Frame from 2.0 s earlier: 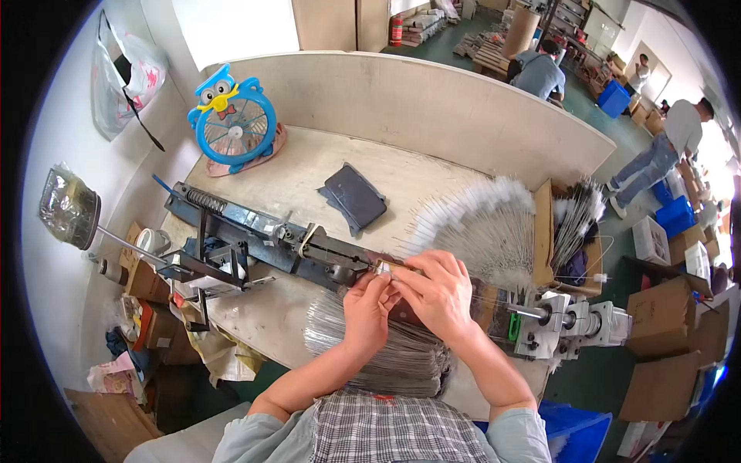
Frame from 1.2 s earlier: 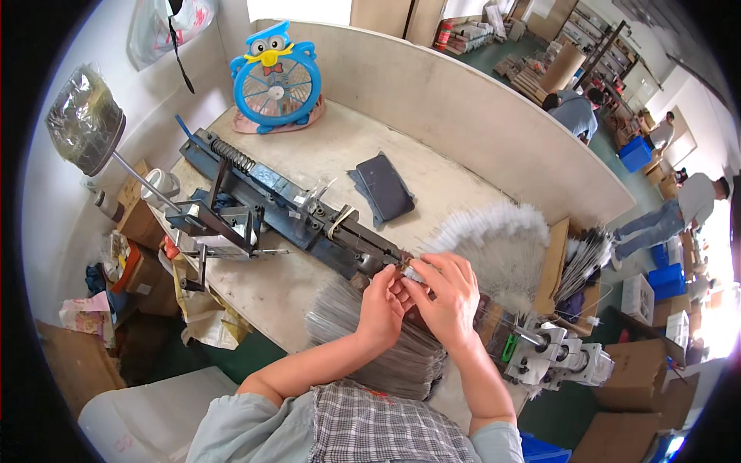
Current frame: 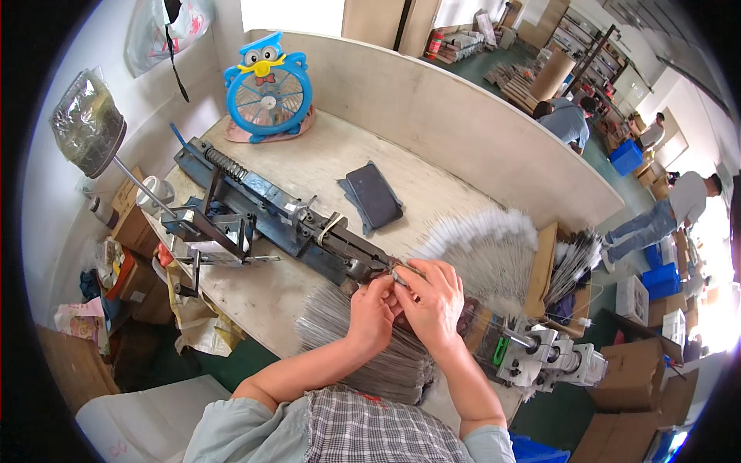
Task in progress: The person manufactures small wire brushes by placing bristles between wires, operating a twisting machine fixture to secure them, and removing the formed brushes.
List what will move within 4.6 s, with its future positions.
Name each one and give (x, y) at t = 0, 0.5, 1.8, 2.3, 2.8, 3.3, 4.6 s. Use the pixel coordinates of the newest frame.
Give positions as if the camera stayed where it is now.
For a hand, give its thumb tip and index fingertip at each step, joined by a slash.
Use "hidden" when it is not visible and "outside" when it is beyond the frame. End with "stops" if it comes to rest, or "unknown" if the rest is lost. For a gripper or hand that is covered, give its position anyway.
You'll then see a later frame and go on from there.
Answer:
brass bristle clip: (397, 271) (397, 269) (402, 272) (405, 270) (396, 286) stops
wire brush with white bristles: (401, 278) (406, 277) (414, 278) (419, 275) (458, 293) stops
left hand: (385, 276)/(394, 280) (389, 277)/(398, 273) (399, 281)/(399, 277) (390, 278)/(397, 274) (367, 275)/(391, 275) (198, 274)/(210, 276) (349, 295)/(375, 323)
right hand: (403, 286)/(402, 270) (406, 289)/(411, 274) (413, 293)/(418, 281) (420, 295)/(426, 278) (429, 304)/(435, 294) (422, 354)/(424, 350) (548, 329)/(546, 317)

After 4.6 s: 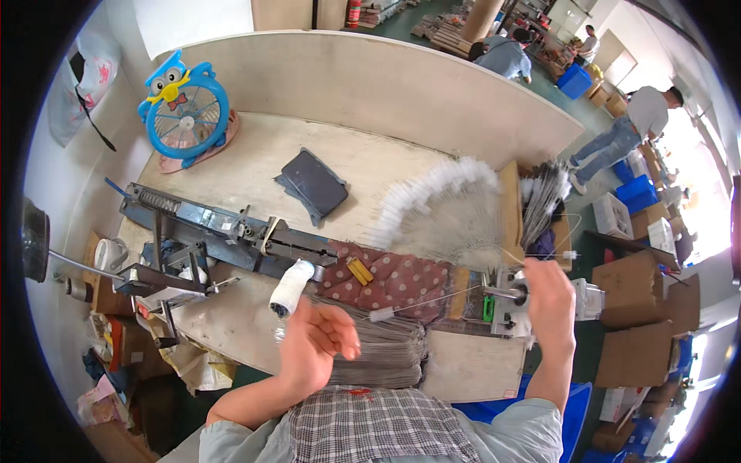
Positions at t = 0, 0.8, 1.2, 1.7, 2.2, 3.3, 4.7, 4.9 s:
white-handled clamp lever: (292, 287) (292, 287) (289, 293) (338, 298) (327, 294) (310, 275) stops
brass bristle clip: (359, 271) (359, 271) (359, 271) (359, 271) hidden (405, 270) (369, 267) (356, 262)
wire brush with white bristles: (513, 256) (401, 279) (417, 276) (354, 253) (377, 267) (377, 267) (357, 260) (348, 258)
left hand: (307, 300)/(344, 320) (395, 307)/(398, 293) (285, 285)/(306, 297) (337, 288)/(330, 292) (333, 296)/(320, 286) (389, 280)/(397, 282) (336, 263)/(352, 264) (344, 266)/(351, 262)
right hand: (531, 279)/(526, 267) (425, 284)/(429, 279) (336, 263)/(344, 259) (354, 262)/(356, 257) (352, 283)/(354, 275) (415, 273)/(413, 260) (365, 270)/(369, 249) (366, 272)/(361, 258)

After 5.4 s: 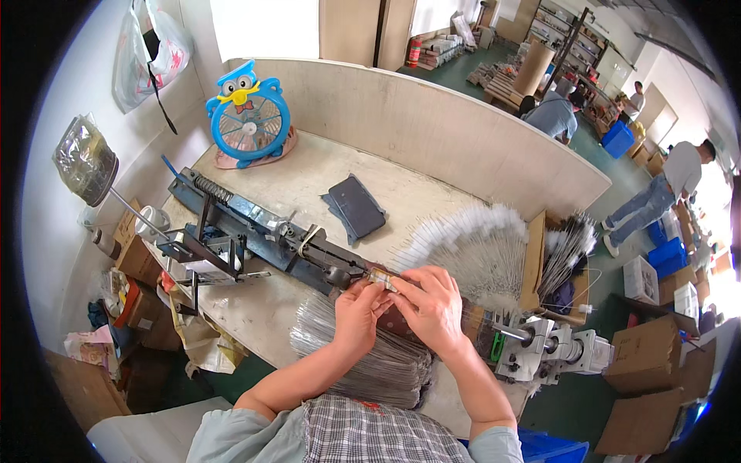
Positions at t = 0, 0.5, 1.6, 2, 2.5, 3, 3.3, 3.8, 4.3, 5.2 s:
white-handled clamp lever: (338, 279) (338, 279) (338, 279) (338, 279) (338, 279) (338, 279) (364, 309) (317, 288) stops
brass bristle clip: (386, 280) (384, 276) (387, 275) (380, 294) stops
wire brush with white bristles: (384, 281) (388, 283) (387, 282) (395, 282) (417, 292) (417, 292) (417, 292) (417, 292) (397, 323) hidden
wire brush with white bristles: hidden hidden hidden hidden hidden hidden hidden (453, 349) (467, 259) (447, 305)
left hand: (378, 285)/(381, 282) (368, 282)/(378, 280) (355, 275)/(378, 277) (344, 274)/(383, 276) (226, 295)/(238, 293) (201, 299)/(212, 299) (353, 310)/(355, 303) (308, 285)/(341, 313) (461, 322)/(461, 317) (309, 275)/(339, 294)
right hand: (398, 297)/(398, 282) (394, 294)/(395, 274) (400, 297)/(407, 278) (414, 303)/(415, 294) (423, 356)/(423, 349) (434, 358)/(433, 355) (450, 360)/(444, 351) (486, 358)/(483, 346) (501, 307)/(499, 298) (366, 277)/(371, 274)

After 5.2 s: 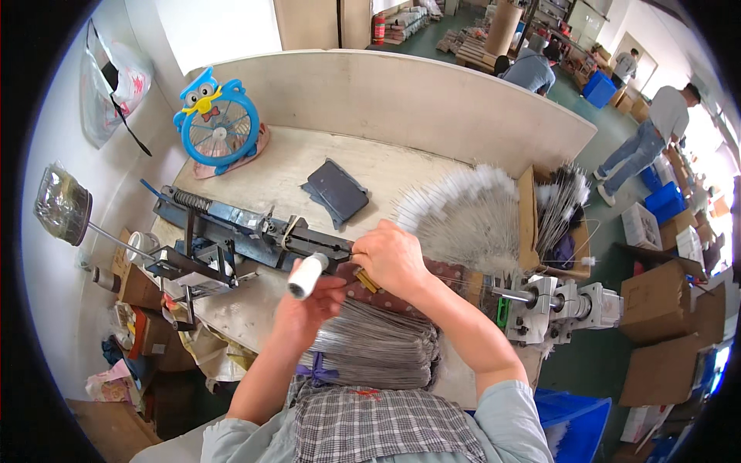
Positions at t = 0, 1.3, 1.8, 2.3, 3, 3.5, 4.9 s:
white-handled clamp lever: (307, 275) (326, 274) stops
brass bristle clip: (366, 280) (378, 294) (412, 260) (429, 268) (381, 258) (375, 260) (372, 254)
wire brush with white bristles: (438, 275) hidden hidden (369, 262) (369, 262) (349, 255) (352, 259)
left hand: (297, 267)/(332, 281) (240, 282)/(251, 286) (292, 284)/(298, 286) (416, 275)/(421, 274) (367, 264)/(375, 270) (344, 258)/(368, 259) (366, 264)/(371, 261)
right hand: (355, 259)/(360, 255) (389, 296)/(391, 287) (432, 262)/(427, 253) (441, 274)/(439, 261) (387, 259)/(390, 253) (369, 267)/(376, 247) (386, 271)/(387, 256)

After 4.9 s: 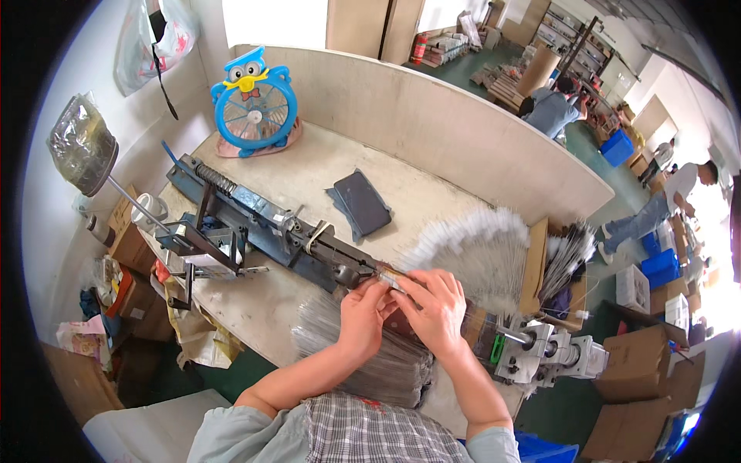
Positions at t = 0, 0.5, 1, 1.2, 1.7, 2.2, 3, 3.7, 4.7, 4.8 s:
white-handled clamp lever: (346, 278) (346, 278) (346, 278) (346, 278) (346, 278) (346, 278) (346, 278) (375, 308) (355, 300) (355, 300)
wire brush with white bristles: (391, 281) (395, 281) (393, 282) (392, 280) (400, 279) (429, 290) (429, 290) (429, 290) hidden hidden
folded metal wire: hidden hidden hidden hidden hidden hidden hidden hidden (454, 291) (428, 300)
black bristle dispenser lever: (188, 292) (188, 292) (188, 292) (188, 292) (188, 292) (188, 292) (174, 279) (189, 292) stops
left hand: (382, 283)/(387, 282) (386, 286)/(389, 281) (362, 278)/(380, 280) (361, 276)/(383, 277) (359, 275)/(385, 275) (359, 277)/(386, 279) (165, 280)/(177, 285) (375, 282)/(394, 300) (451, 289)/(452, 288) (447, 276)/(448, 273)
right hand: (400, 294)/(406, 280) (404, 297)/(407, 284) (399, 293)/(405, 277) (399, 299)/(409, 280) (416, 299)/(424, 283) (426, 303)/(428, 292) (434, 363)/(433, 357) (442, 358)/(440, 347) (477, 320)/(479, 314) (460, 312)/(463, 306)

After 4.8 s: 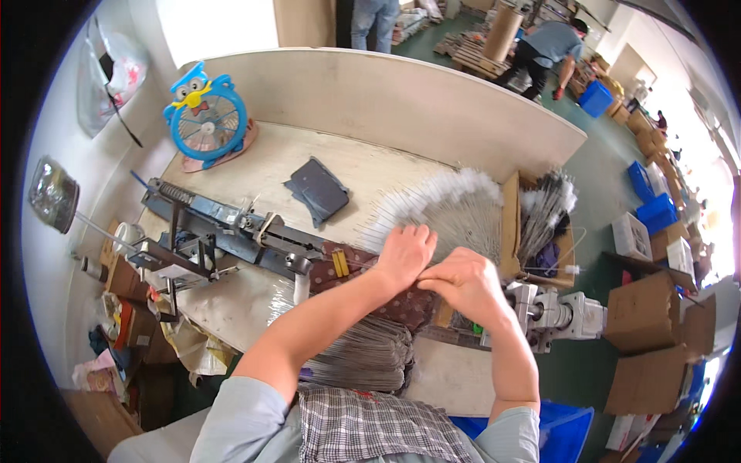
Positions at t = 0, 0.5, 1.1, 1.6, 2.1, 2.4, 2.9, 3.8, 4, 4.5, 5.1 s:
white-handled clamp lever: (301, 286) (254, 260) (315, 289) (297, 274) stops
brass bristle clip: (340, 263) (340, 263) (340, 263) (348, 275) (358, 292) (390, 262) (400, 274) (358, 257) (355, 262) (354, 261) (349, 254)
folded metal wire: (399, 275) (408, 278) (428, 287) stops
tuft of white bristles: hidden hidden hidden hidden (226, 274) (342, 280) (387, 273) (346, 255) (343, 257) (344, 258) (354, 261)
left hand: (418, 249)/(418, 245) (267, 266)/(289, 283) (343, 284)/(346, 279) (241, 271)/(252, 276) (229, 275)/(235, 278) (339, 287)/(350, 295) (386, 278)/(395, 282) (324, 254)/(353, 261) (322, 258)/(345, 257) (344, 263)/(350, 262) (340, 264)/(351, 260)
right hand: (426, 284)/(428, 277) (337, 259)/(342, 259) (365, 290)/(361, 279) (346, 281)/(350, 272) (372, 297)/(365, 283) (405, 267)/(403, 255) (408, 277)/(403, 268) (354, 264)/(361, 249) (345, 269)/(353, 251) (366, 272)/(364, 260) (366, 272)/(364, 256)

